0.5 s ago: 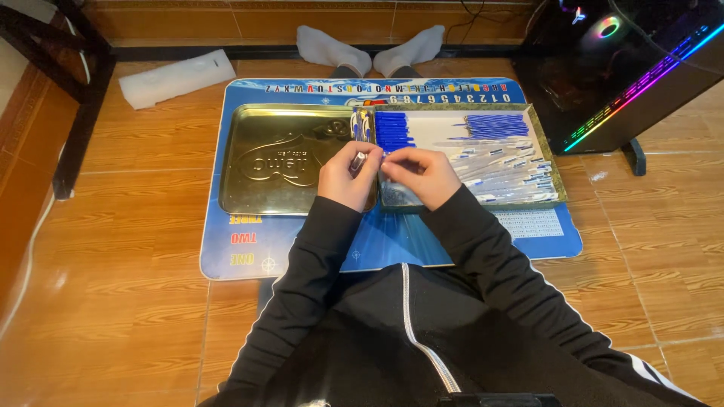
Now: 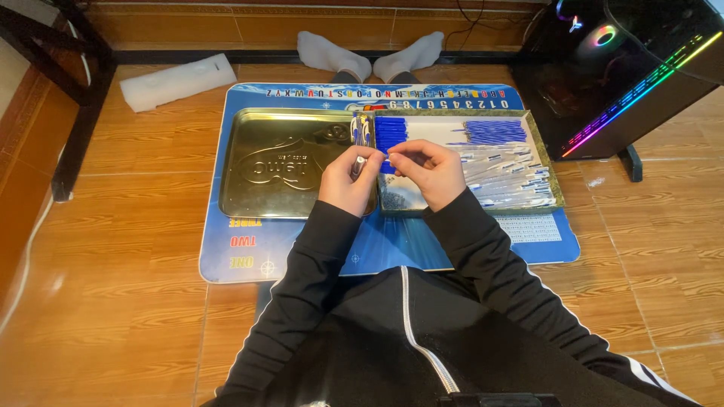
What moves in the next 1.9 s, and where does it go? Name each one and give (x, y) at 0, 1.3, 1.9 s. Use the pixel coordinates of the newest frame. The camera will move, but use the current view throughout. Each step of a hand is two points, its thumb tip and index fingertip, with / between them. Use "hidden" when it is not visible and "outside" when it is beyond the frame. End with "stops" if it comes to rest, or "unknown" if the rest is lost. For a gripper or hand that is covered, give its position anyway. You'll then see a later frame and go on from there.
right hand: (390, 157)/(391, 148) (428, 135)/(429, 129) (483, 130)/(485, 126)

